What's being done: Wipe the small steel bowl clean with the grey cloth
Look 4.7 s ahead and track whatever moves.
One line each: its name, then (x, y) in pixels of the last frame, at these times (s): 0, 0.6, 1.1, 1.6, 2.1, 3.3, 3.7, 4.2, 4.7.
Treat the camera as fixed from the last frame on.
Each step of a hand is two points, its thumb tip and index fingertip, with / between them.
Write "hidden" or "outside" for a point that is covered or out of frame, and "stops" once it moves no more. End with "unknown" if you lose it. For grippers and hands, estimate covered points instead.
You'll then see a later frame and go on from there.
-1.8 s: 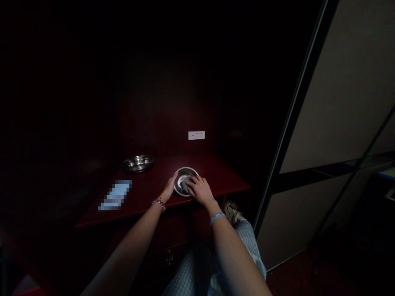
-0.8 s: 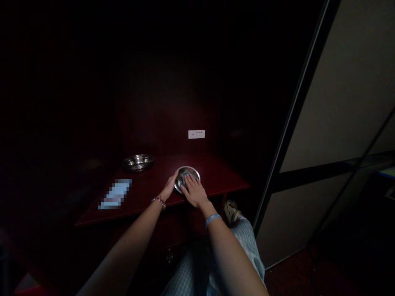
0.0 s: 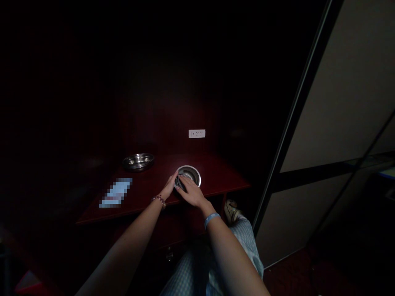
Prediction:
grey cloth: (181, 181) (179, 187) (183, 190) (189, 189) (191, 181) (177, 187) (180, 182) (201, 172) (201, 177)
left hand: (178, 170)/(182, 171) (177, 170)/(181, 173) (178, 170)/(182, 173) (178, 170)/(183, 173) (179, 170)/(183, 172) (176, 169)/(180, 173) (172, 166)/(181, 169) (168, 167)/(178, 167) (175, 170)/(178, 172)
right hand: (176, 188)/(178, 176) (178, 193)/(176, 183) (180, 192)/(182, 186) (184, 188)/(185, 186) (187, 186)/(187, 179) (178, 194)/(177, 183) (183, 187)/(179, 179) (195, 168)/(191, 169) (194, 172)/(190, 173)

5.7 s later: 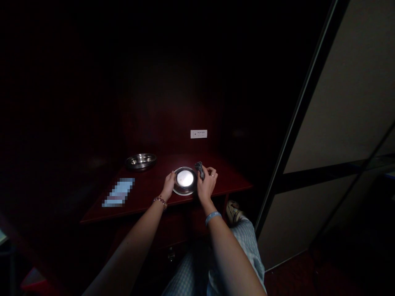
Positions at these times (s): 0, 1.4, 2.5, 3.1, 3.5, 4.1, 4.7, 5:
grey cloth: (200, 170) (182, 177) (190, 174) (196, 180) (191, 195) (200, 170) (194, 172) (192, 170)
right hand: (201, 173)/(200, 166) (185, 182)/(179, 169) (191, 178)/(188, 166) (196, 182)/(196, 182) (191, 188)/(191, 194) (203, 175)/(200, 169) (196, 176)/(194, 167) (195, 174)/(192, 166)

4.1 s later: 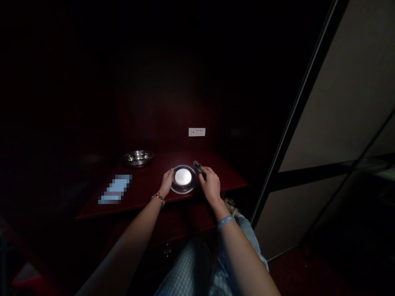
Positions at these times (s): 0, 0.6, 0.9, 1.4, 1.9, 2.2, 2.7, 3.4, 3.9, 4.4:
grey cloth: (198, 168) (191, 169) (190, 168) (182, 168) (173, 175) (180, 166) (196, 173) (192, 181) (185, 184) (180, 179)
right hand: (201, 173)/(197, 167) (194, 173)/(192, 165) (193, 172)/(190, 164) (186, 173)/(181, 165) (179, 177)/(171, 169) (187, 171)/(182, 162) (197, 175)/(197, 170) (192, 179)/(194, 177) (186, 180)/(189, 180) (183, 174)/(186, 175)

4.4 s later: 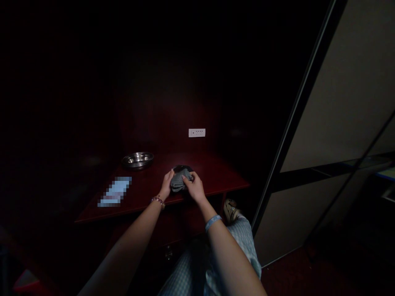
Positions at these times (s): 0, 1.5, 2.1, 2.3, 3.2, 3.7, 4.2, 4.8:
grey cloth: (180, 180) (179, 172) (179, 182) (184, 184) (184, 174) (184, 175) (189, 172) (191, 166)
right hand: (183, 175)/(186, 176) (184, 179)/(176, 177) (183, 184)/(179, 186) (184, 184)/(180, 187) (188, 179)/(181, 173) (190, 174)/(183, 168) (190, 179)/(185, 171) (196, 171)/(191, 163)

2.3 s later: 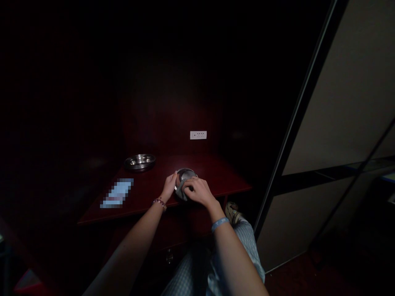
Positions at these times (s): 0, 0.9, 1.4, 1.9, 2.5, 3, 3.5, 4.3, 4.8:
small steel bowl: (185, 182) (184, 182) (184, 182) (184, 182) (185, 182) (184, 181) (181, 178) (181, 174) (189, 175)
grey cloth: (185, 187) (185, 177) (185, 177) (190, 174) (193, 168) (191, 179) (189, 189) (191, 192) (197, 192)
left hand: (178, 171)/(178, 180) (177, 170)/(181, 176) (177, 170)/(181, 175) (176, 169)/(180, 176) (176, 169)/(181, 176) (173, 169)/(178, 177) (167, 169)/(174, 174) (174, 170)/(177, 177) (190, 182)/(190, 185)
right hand: (186, 187)/(181, 190) (189, 181)/(183, 175) (192, 176)/(185, 170) (191, 181)/(186, 174) (198, 173)/(192, 165) unknown

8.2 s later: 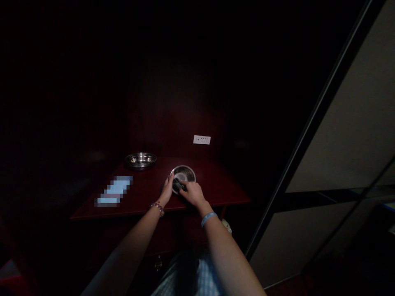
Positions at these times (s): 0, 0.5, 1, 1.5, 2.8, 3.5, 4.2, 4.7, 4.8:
right hand: (181, 189)/(179, 181) (177, 189)/(176, 181) (182, 190)/(180, 185) (181, 188)/(181, 186) (180, 190)/(180, 185) (181, 186)/(181, 181) (186, 183)/(184, 178) (186, 186)/(189, 176) (186, 186)/(190, 175)

